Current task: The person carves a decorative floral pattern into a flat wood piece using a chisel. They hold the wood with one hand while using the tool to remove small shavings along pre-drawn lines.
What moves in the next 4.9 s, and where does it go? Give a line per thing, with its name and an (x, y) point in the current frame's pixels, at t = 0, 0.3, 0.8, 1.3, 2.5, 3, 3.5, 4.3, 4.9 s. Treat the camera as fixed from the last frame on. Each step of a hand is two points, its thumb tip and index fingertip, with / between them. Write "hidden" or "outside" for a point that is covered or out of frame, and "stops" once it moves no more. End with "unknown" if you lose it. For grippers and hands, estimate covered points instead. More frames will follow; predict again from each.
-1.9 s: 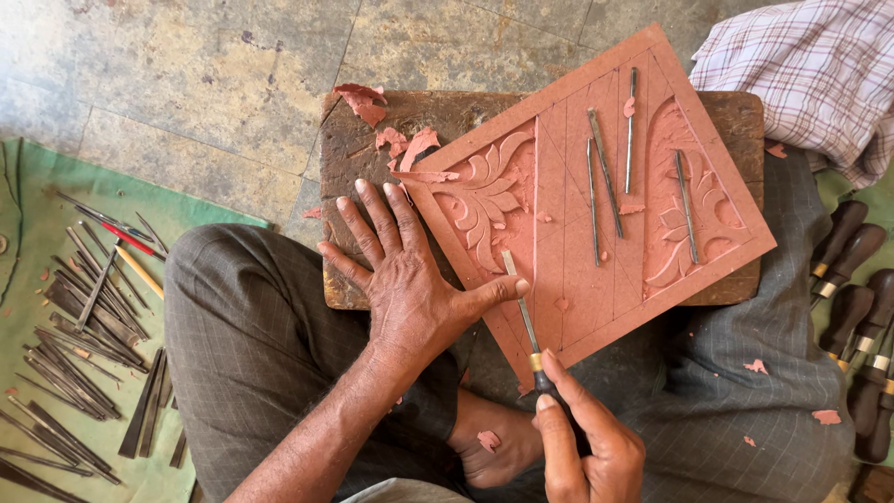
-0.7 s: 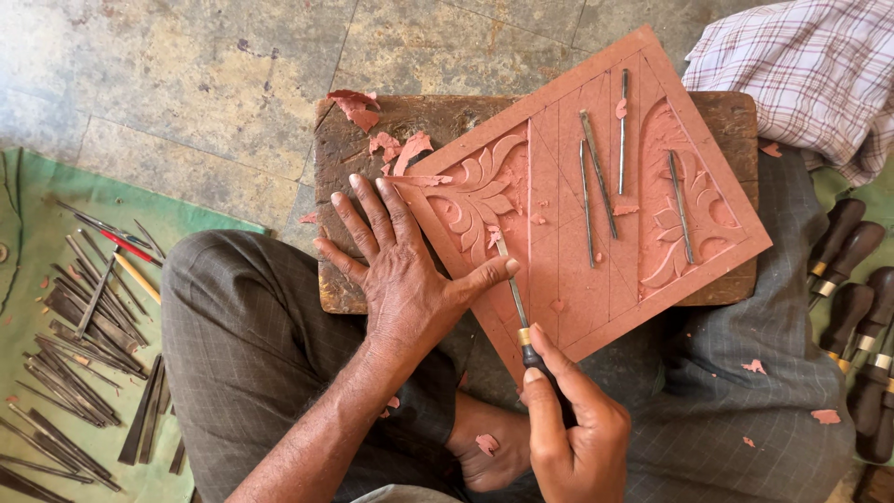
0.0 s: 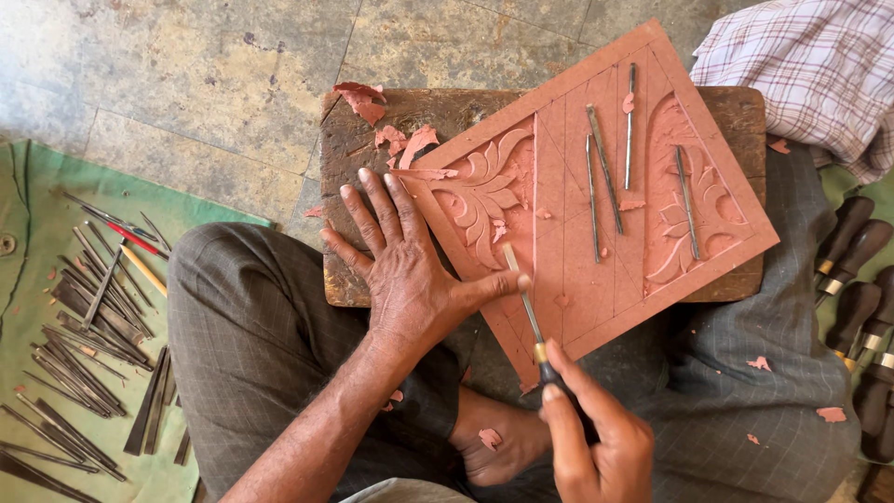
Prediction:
chisel with dark handle and brass ferrule: (539, 348) (538, 358) (540, 352) (541, 337) (553, 356) (580, 357) (555, 345) (517, 341) (551, 367)
left hand: (519, 290)/(391, 182) (518, 302)/(391, 185) (520, 291)/(392, 182) (515, 283)/(387, 183) (528, 300)/(393, 199) (531, 302)/(395, 200) (519, 290)/(389, 198) (505, 275)/(394, 203) (482, 232)/(373, 158)
right hand: (550, 392)/(554, 345) (554, 406)/(556, 360) (558, 398)/(560, 351) (562, 380)/(563, 336) (574, 398)/(569, 353) (611, 398)/(596, 350) (581, 388)/(570, 340) (534, 393)/(537, 348) (563, 417)/(568, 375)

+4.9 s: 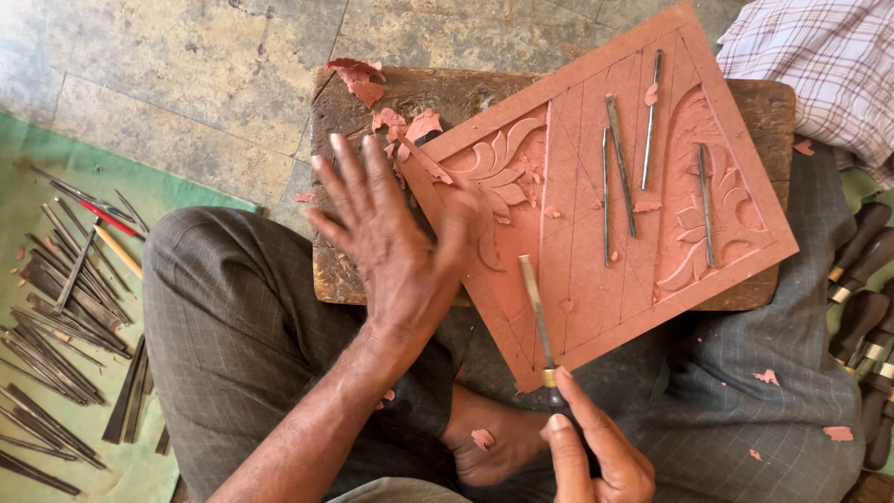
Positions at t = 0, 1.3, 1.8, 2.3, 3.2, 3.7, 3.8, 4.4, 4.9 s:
chisel with dark handle and brass ferrule: (548, 367) (513, 337) (493, 326) (556, 357) (528, 348) (530, 358) (529, 362) (517, 345) (512, 333)
left hand: (481, 224)/(367, 140) (512, 266)/(391, 174) (497, 248)/(391, 173) (478, 227)/(362, 140) (521, 284)/(391, 174) (522, 294)/(391, 171) (521, 298)/(392, 174) (517, 278)/(388, 168) (514, 267)/(391, 165)
right hand: (558, 420)/(565, 377) (517, 387)/(530, 335) (490, 383)/(512, 320) (557, 410)/(573, 359) (532, 393)/(542, 349) (536, 401)/(546, 356) (535, 408)/(543, 363) (519, 393)/(530, 344) (513, 378)/(526, 320)

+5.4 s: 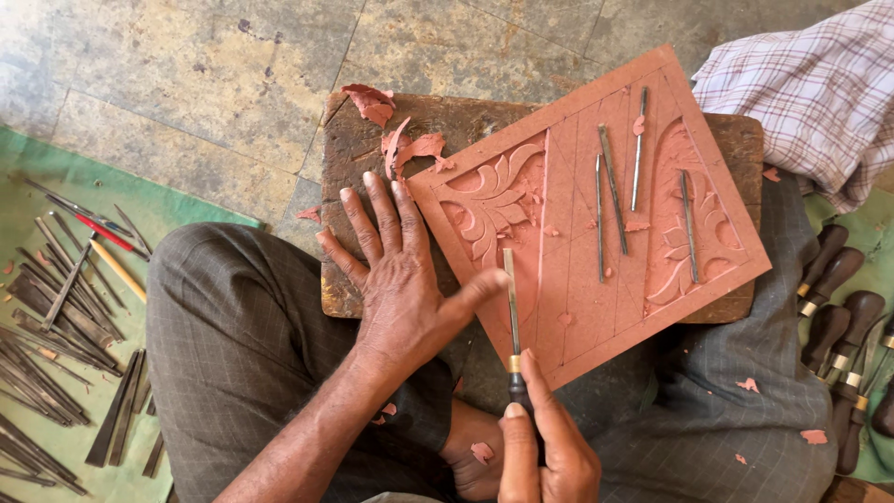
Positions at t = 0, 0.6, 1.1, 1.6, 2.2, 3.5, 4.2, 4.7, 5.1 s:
chisel with dark handle and brass ferrule: (515, 358) (506, 343) (577, 381) (577, 419) (533, 385) (540, 352) (536, 364) (536, 357) (536, 349)
left hand: (500, 278)/(391, 186) (503, 280)/(389, 188) (478, 215)/(477, 234) (479, 368)/(454, 365) (531, 329)/(486, 357) (536, 304)/(490, 342) (533, 312)/(494, 338) (530, 306)/(492, 336) (529, 298)/(491, 333)
right hand: (519, 411)/(537, 355) (510, 397)/(526, 335) (580, 445)/(596, 391) (589, 477)/(602, 431) (545, 433)/(551, 392) (550, 398)/(556, 352) (545, 407)/(550, 361) (548, 401)/(552, 353) (545, 390)/(550, 342)

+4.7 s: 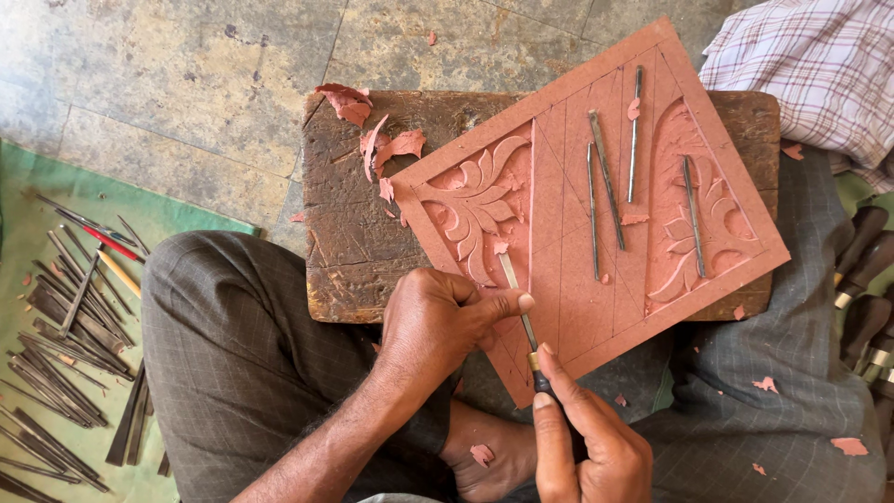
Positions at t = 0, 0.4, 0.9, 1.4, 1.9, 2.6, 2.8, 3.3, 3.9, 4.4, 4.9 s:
chisel with dark handle and brass ferrule: (534, 356) (533, 349) (531, 365) (525, 354) (520, 350) (508, 353) (503, 347) (521, 343) (519, 371) (502, 362) (502, 354)
left hand: (525, 304)/(487, 335) (524, 295)/(486, 332) (522, 312)/(482, 338) (517, 295)/(489, 326) (512, 293)/(482, 327) (506, 289)/(478, 327) (501, 278)/(479, 321) (475, 267)/(460, 270) (387, 187)/(364, 171) (500, 333)/(489, 330) (504, 318)/(497, 317)
right hand: (546, 402)/(549, 353) (542, 391)/(547, 341) (543, 412)/(545, 361) (532, 395)/(536, 344) (526, 392)/(532, 344) (512, 393)/(521, 345) (505, 386)/(516, 337) (515, 408)/(538, 345) (524, 423)/(537, 372) (506, 412)/(518, 354) (502, 406)/(524, 343)

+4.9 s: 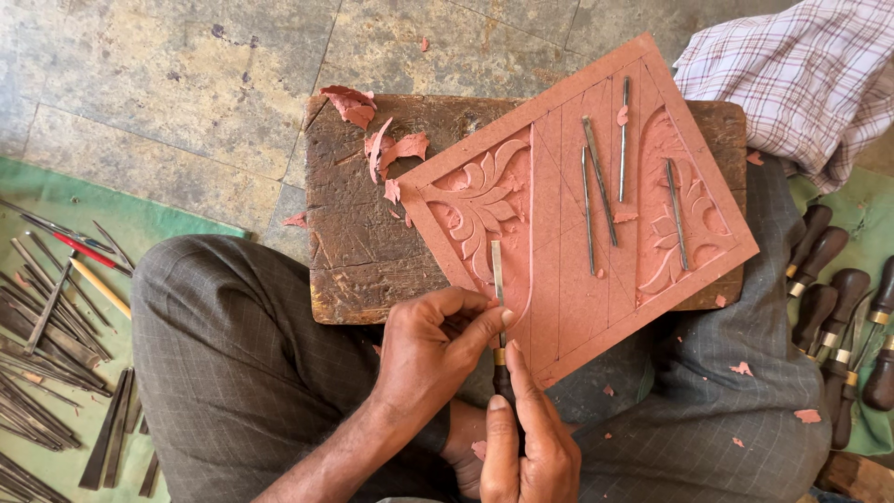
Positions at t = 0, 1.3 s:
chisel with dark handle and brass ferrule: (500, 351) (517, 431)
left hand: (503, 316)/(494, 315) (478, 395)/(483, 384)
right hand: (503, 400)/(520, 339) (542, 467)/(544, 427)

